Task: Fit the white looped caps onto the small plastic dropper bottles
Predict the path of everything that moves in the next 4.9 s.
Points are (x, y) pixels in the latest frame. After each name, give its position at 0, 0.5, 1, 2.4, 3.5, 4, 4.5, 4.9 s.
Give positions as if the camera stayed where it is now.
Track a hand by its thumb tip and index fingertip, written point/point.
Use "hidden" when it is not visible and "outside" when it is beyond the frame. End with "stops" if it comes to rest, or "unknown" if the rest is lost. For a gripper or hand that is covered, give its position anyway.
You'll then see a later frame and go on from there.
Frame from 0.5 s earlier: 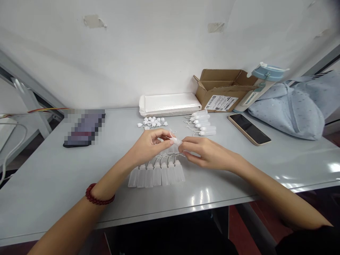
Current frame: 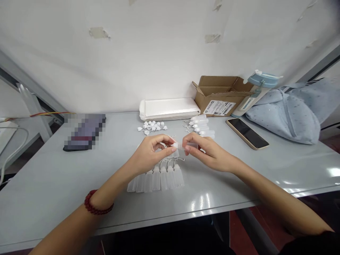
small translucent dropper bottle: (184, 146) (185, 146) (186, 146) (187, 144) (187, 148) (188, 145) (191, 148) (191, 137)
small white cap: (175, 145) (176, 145) (177, 145) (176, 144) (178, 148) (179, 147) (181, 150) (182, 137)
left hand: (177, 148)/(178, 147) (178, 144)/(179, 156) (177, 143)/(176, 160) (178, 142)/(175, 158) (180, 149)/(175, 162) (179, 144)/(179, 163) (181, 147)/(174, 169) (170, 138)/(168, 147)
right hand: (188, 148)/(184, 149) (189, 143)/(189, 146) (189, 140)/(190, 144) (186, 149)/(183, 142) (186, 143)/(192, 154) (187, 142)/(187, 149) (189, 150)/(185, 155) (190, 133)/(190, 142)

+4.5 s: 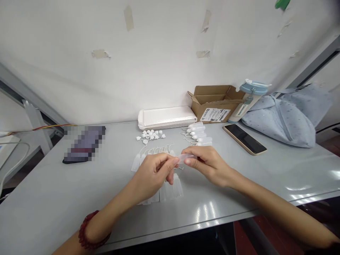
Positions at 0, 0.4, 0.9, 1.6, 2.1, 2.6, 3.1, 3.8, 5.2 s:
small translucent dropper bottle: (186, 158) (187, 147) (202, 130) stops
small translucent dropper bottle: hidden hidden (174, 157) (174, 157) (174, 157) (174, 158) (179, 151) (176, 151) (180, 152)
small white cap: (177, 160) (178, 146) (195, 133) stops
small white cap: (145, 141) (145, 141) (144, 143) (144, 143) (145, 137) (156, 143) (159, 145) (165, 145) (172, 153)
left hand: (178, 157)/(171, 179) (167, 147)/(166, 157) (144, 144)/(149, 143) (144, 144)/(148, 142) (145, 139)/(145, 135) (156, 145)/(158, 142) (161, 146)/(161, 144) (166, 146)/(169, 143) (175, 153)/(175, 163)
right hand: (185, 159)/(182, 164) (186, 142)/(187, 151) (202, 129)/(202, 129) (203, 132)/(204, 128) (204, 125)/(206, 124) (182, 159)/(174, 162) (191, 155)/(177, 156) (190, 159)/(177, 160) (185, 150)/(187, 153)

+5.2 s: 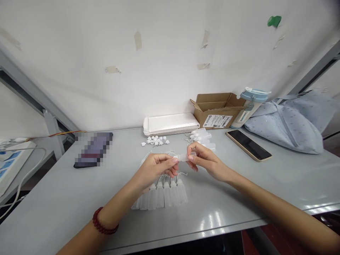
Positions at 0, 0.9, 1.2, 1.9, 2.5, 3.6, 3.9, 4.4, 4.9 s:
small translucent dropper bottle: (184, 158) (184, 157) (185, 159) (186, 157) (189, 159) (186, 160) (195, 143) (205, 138) (206, 141)
small white cap: (176, 158) (177, 158) (177, 160) (177, 160) (179, 162) (179, 163) (188, 144) (198, 141) (199, 142)
left hand: (178, 159)/(179, 168) (178, 158)/(179, 169) (179, 160)/(177, 173) (178, 163)/(177, 174) (181, 164)/(179, 180) (182, 165)/(178, 180) (152, 141)/(153, 148) (146, 148)/(148, 147) (146, 149)/(148, 148)
right hand: (189, 156)/(190, 159) (189, 153)/(189, 155) (188, 155)/(187, 157) (189, 155)/(184, 158) (191, 155)/(187, 159) (187, 153)/(188, 163) (198, 137)/(198, 145) (207, 134)/(207, 139) (207, 141)/(213, 140)

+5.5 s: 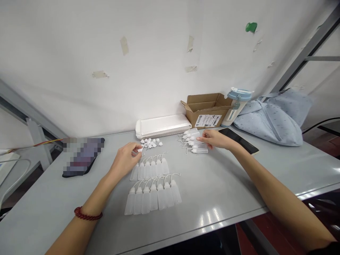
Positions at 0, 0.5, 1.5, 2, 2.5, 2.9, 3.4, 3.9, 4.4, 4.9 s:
small translucent dropper bottle: (176, 193) (176, 193) (174, 170) (172, 171) (177, 167) (180, 162) stops
small white cap: (140, 150) (144, 149) (158, 156) (168, 160) (167, 160) (169, 161) stops
left hand: (142, 152)/(142, 150) (146, 151)/(146, 149) (162, 158)/(163, 152) (169, 160)/(171, 157) (169, 160)/(170, 153) (173, 162)/(173, 161) (174, 165)/(173, 163) (175, 165)/(174, 171) (173, 159)/(176, 175) (172, 159)/(176, 176)
right hand: (196, 139)/(206, 141) (199, 133)/(209, 135) (176, 182)/(172, 184) (175, 186)/(171, 187) (182, 171)/(177, 178) (182, 154)/(181, 163) stops

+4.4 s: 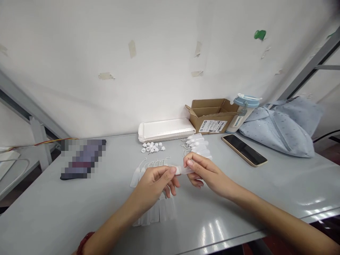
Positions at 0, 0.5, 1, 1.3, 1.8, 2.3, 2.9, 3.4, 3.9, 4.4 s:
small translucent dropper bottle: (187, 170) (185, 170) (186, 172) (184, 167) (188, 167) (185, 170) (188, 176) (206, 165) (208, 162) (208, 163)
small white cap: (177, 170) (176, 171) (179, 174) (173, 170) (178, 170) (176, 174) (180, 177) (200, 166) (202, 162) (202, 162)
left hand: (178, 166)/(180, 184) (177, 167)/(180, 185) (180, 174)/(180, 190) (175, 165)/(174, 186) (179, 172)/(180, 181) (174, 177)/(179, 175) (178, 178)/(177, 180) (141, 153)/(146, 150) (143, 155)/(147, 153) (144, 150)/(145, 149)
right hand: (187, 160)/(188, 169) (187, 161)/(187, 169) (183, 163)/(184, 169) (183, 170)/(183, 164) (185, 165)/(183, 169) (182, 168)/(187, 179) (186, 180)/(185, 178) (210, 168)/(208, 165) (212, 163)/(210, 161) (193, 170)/(189, 162)

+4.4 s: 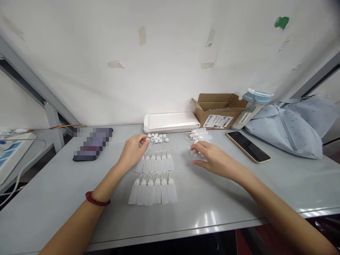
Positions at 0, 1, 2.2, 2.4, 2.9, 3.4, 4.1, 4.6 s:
small translucent dropper bottle: (171, 162) (176, 159) (177, 163) (178, 162) (183, 159) (182, 158) (185, 158) (185, 157)
small white cap: (148, 140) (166, 149) (170, 153) (171, 154) (173, 157) stops
left hand: (149, 140)/(150, 139) (168, 151)/(169, 150) (172, 152)/(170, 159) (172, 151)/(171, 157) (177, 161)/(177, 156) (175, 154)/(176, 155) (177, 156)/(177, 164) (177, 157)/(177, 168)
right hand: (195, 161)/(191, 154) (178, 171)/(174, 168) (186, 175)/(179, 177) (190, 170)/(184, 174) (189, 159)/(189, 165) (191, 158)/(190, 163) (191, 154)/(193, 159) (190, 151)/(191, 156)

